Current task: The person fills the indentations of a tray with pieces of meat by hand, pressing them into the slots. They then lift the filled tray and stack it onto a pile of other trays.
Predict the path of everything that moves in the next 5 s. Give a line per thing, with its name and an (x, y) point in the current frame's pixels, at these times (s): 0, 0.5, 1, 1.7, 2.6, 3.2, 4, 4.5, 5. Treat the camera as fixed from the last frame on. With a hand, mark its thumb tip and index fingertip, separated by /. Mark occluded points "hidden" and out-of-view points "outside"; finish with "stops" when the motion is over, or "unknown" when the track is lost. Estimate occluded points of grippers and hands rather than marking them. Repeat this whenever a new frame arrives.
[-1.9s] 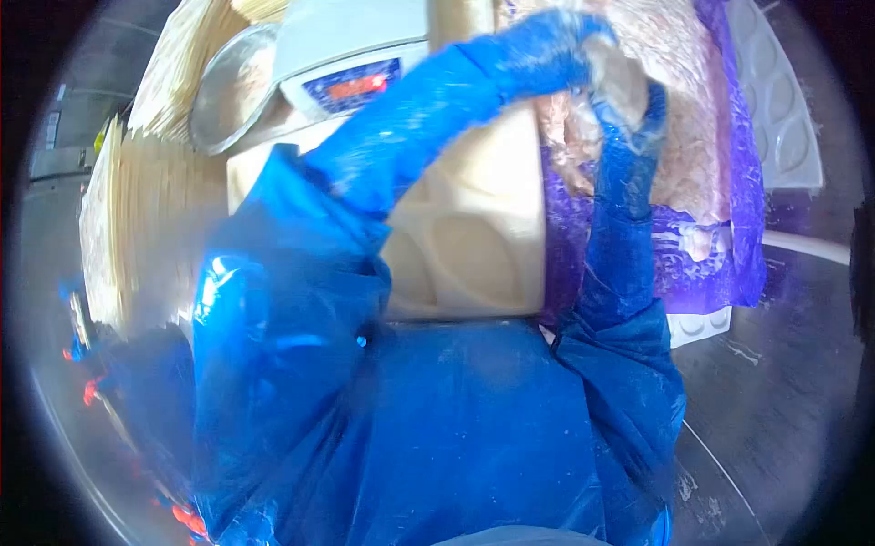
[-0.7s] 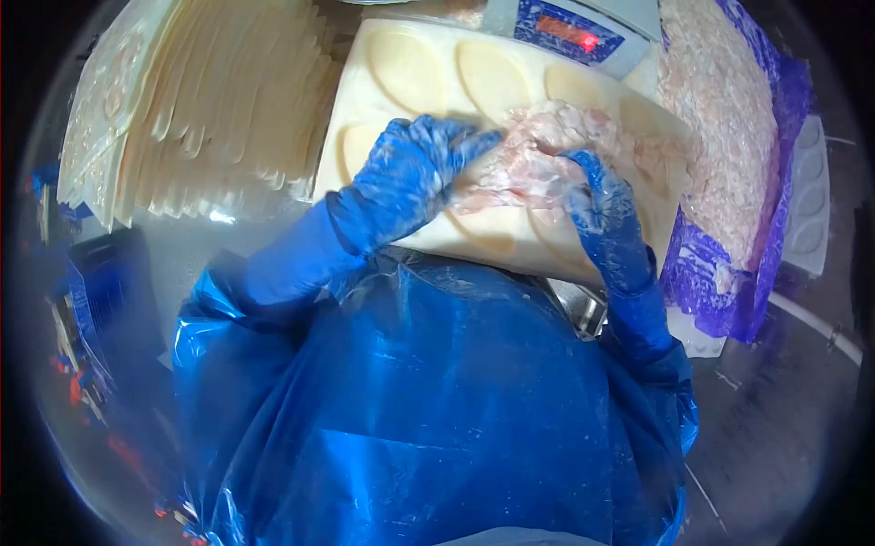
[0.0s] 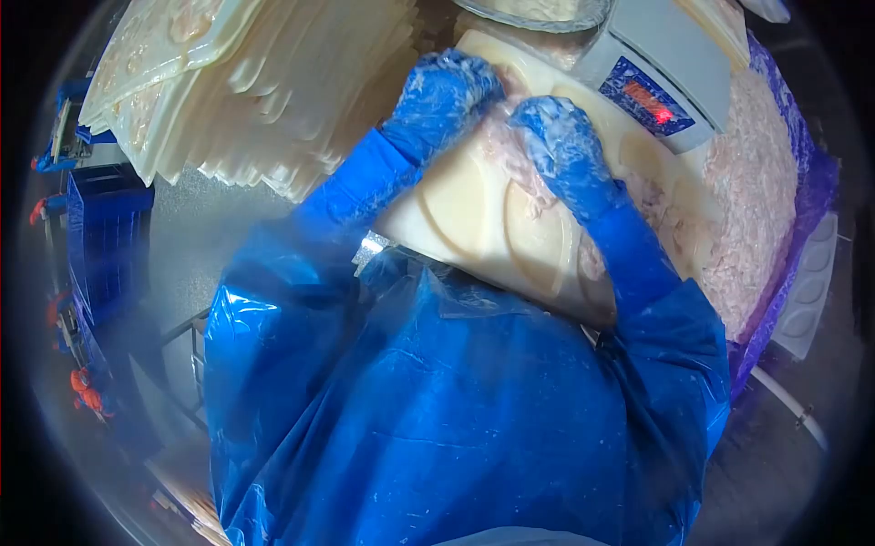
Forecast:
raw meat piece: (509, 139) (514, 121) (499, 93) (493, 101) (512, 108) (502, 89) stops
raw meat piece: hidden hidden (602, 265) (467, 178) (459, 214) stops
raw meat piece: hidden hidden hidden hidden hidden (616, 184) (618, 162) (574, 126) (579, 145)
left hand: (487, 103)/(498, 91) (475, 83)/(491, 71) (495, 182)/(520, 153) (405, 198)/(441, 181) (510, 83)/(502, 29) (559, 144)/(574, 97) (606, 156)/(614, 146) (569, 192)/(597, 173) (593, 161)/(608, 113)
right hand: (514, 136)/(516, 119) (546, 208)/(543, 187) (611, 274)/(609, 256) (474, 252)/(458, 231) (588, 246)/(584, 218) (622, 205)/(631, 190) (636, 173)/(643, 148) (593, 131)/(578, 111) (604, 245)/(604, 228)

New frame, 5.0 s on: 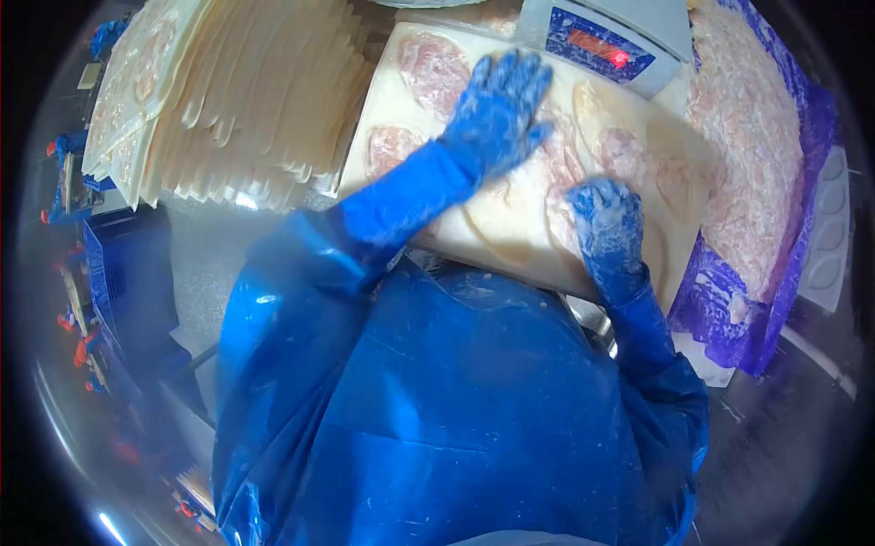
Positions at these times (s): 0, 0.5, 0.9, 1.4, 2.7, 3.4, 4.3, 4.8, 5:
raw meat piece: hidden hidden (573, 151) (498, 205) (528, 195) stops
raw meat piece: hidden hidden hidden (616, 179) (658, 234) (615, 126) (613, 136) (625, 143) (639, 139)
raw meat piece: hidden hidden hidden hidden hidden hidden (608, 180) (652, 203) (678, 214)
left hand: (545, 119)/(547, 65) (544, 114)/(546, 61) (460, 159)/(480, 118) (464, 205)/(491, 177) (658, 266)/(671, 242) (587, 135)/(605, 118) (555, 130)/(591, 112) (638, 151)/(645, 109) (649, 210)/(657, 185)
right hand: (575, 205)/(571, 187) (576, 170)/(584, 158) (581, 171)/(579, 154) (538, 250)/(517, 237) (618, 243)/(616, 237) (625, 147)/(617, 129) (631, 170)/(621, 162) (683, 196)/(682, 181) (692, 243)/(694, 234)

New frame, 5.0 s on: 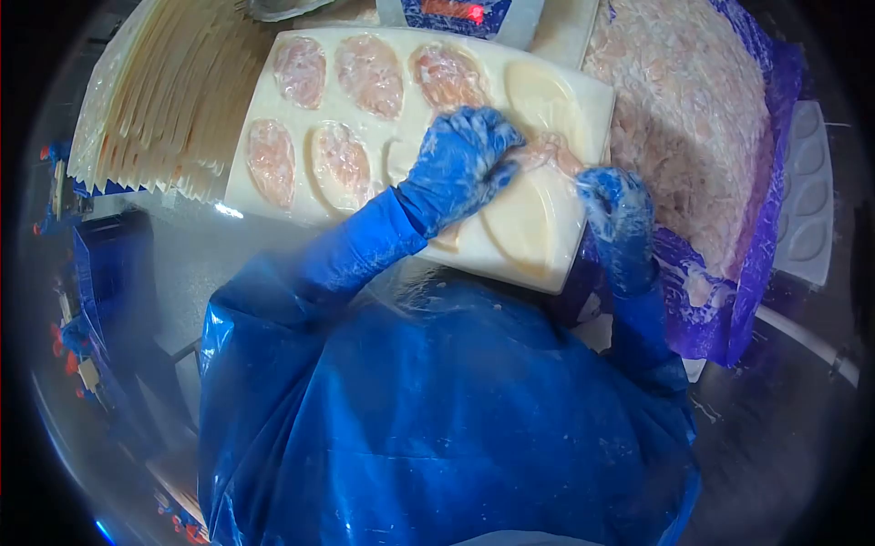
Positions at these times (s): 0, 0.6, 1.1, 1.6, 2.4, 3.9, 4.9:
raw meat piece: (550, 154) (555, 157) (560, 124) (548, 112) (571, 121) (562, 135) (552, 128)
left hand: (505, 152)/(510, 123) (520, 157)/(520, 150) (547, 93)/(548, 62) (529, 105)/(534, 92) (515, 123)/(544, 97) (517, 133)/(552, 113) (538, 157)/(556, 116)
right hand: (583, 190)/(582, 178) (591, 172)/(590, 159) (690, 167)/(694, 156) (556, 117)/(556, 93) (633, 132)/(638, 114) (611, 177)/(610, 151) (646, 230)/(651, 224)

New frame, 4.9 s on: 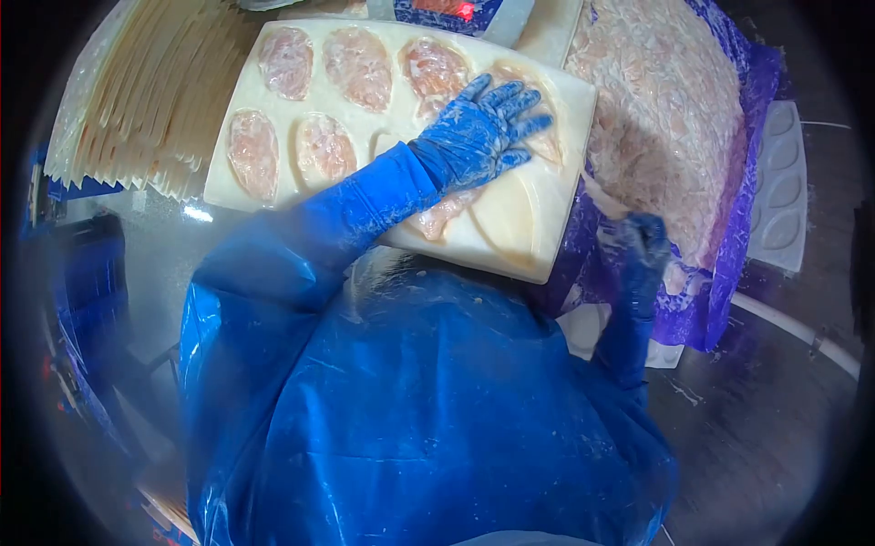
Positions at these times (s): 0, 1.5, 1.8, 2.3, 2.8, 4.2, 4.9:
raw meat piece: (539, 123) (528, 102) (526, 101) (519, 100) (529, 108) stops
raw meat piece: (442, 213) (442, 213) (442, 213) (442, 213) (442, 213) (429, 200) (503, 205)
left hand: (524, 151)/(543, 112) (510, 123)/(528, 70) (494, 152)/(515, 110) (444, 72)/(423, 17) (472, 82)/(452, 22) (409, 194)/(412, 162) (424, 153)/(437, 125)
right hand: (626, 221)/(631, 215) (528, 159)/(545, 108) (533, 140)/(545, 91) (494, 126)/(513, 67) (625, 76)/(614, 64) (446, 204)/(454, 179) (560, 210)/(557, 189)

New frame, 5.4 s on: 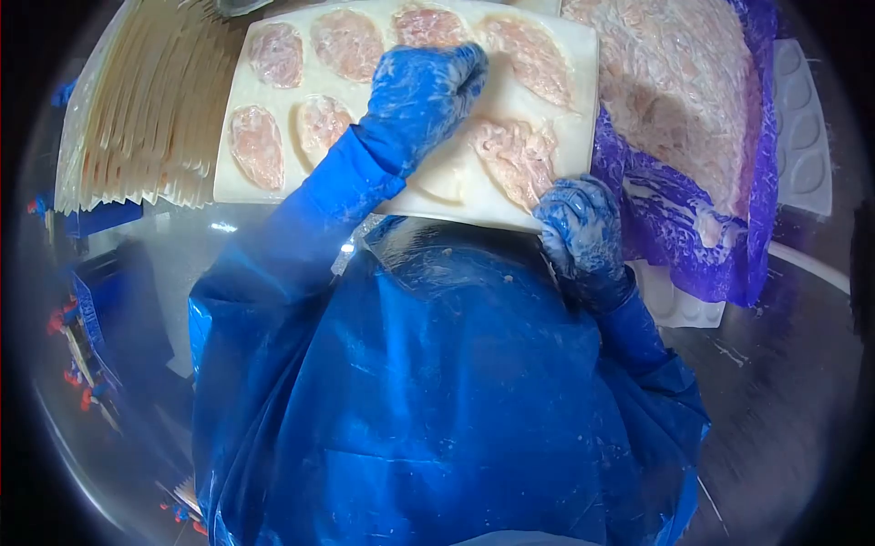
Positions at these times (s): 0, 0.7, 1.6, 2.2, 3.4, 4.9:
raw meat piece: (517, 160) (508, 147) (541, 171) (515, 160) stops
raw meat piece: hidden hidden hidden (636, 104) (426, 151) (422, 146)
left hand: (501, 98)/(498, 75) (508, 229)/(532, 167) (550, 171)/(569, 108) (428, 111)/(432, 57) (375, 152)/(404, 121) (251, 137)/(225, 111)
right hand: (544, 226)/(538, 201) (544, 151)/(543, 134) (634, 116)/(638, 103) (638, 85)/(625, 80) (476, 172)/(455, 156) outside

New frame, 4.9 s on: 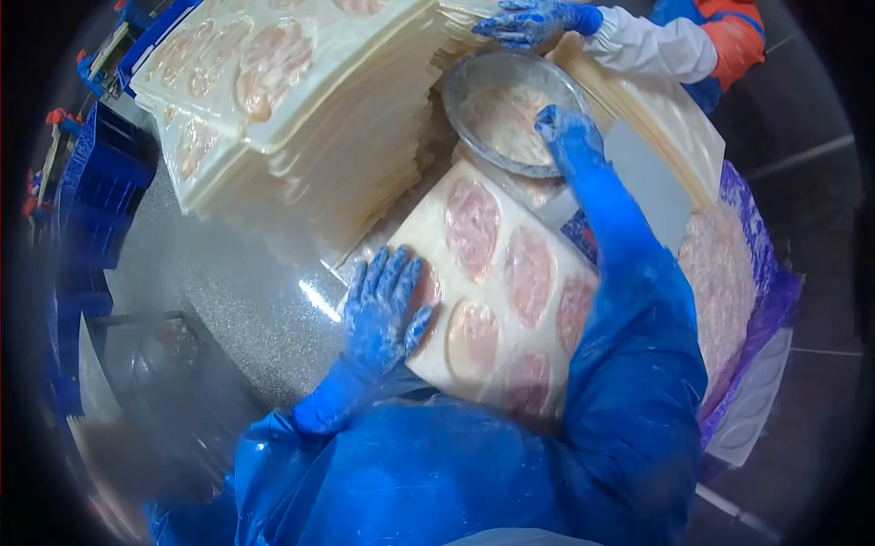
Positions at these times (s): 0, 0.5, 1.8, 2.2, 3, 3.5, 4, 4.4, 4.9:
raw meat piece: (473, 341) (473, 341) (478, 340) (480, 354) (473, 360) (473, 360) (473, 360) hidden hidden
left hand: (429, 308)/(417, 259) (423, 308)/(418, 267) (432, 362)/(462, 350) (455, 351)/(497, 334) (508, 398)/(536, 362) (528, 340)/(549, 293) (508, 359)/(531, 321) (510, 373)/(534, 347) (512, 374)/(536, 352)
right hand: (537, 132)/(539, 124) (540, 106)/(541, 100) (450, 400)/(447, 381) (445, 412)/(449, 384) (523, 428)/(543, 403) (580, 441)/(585, 413) (633, 438)/(643, 426) (617, 439)/(624, 438) (636, 408)/(639, 406)

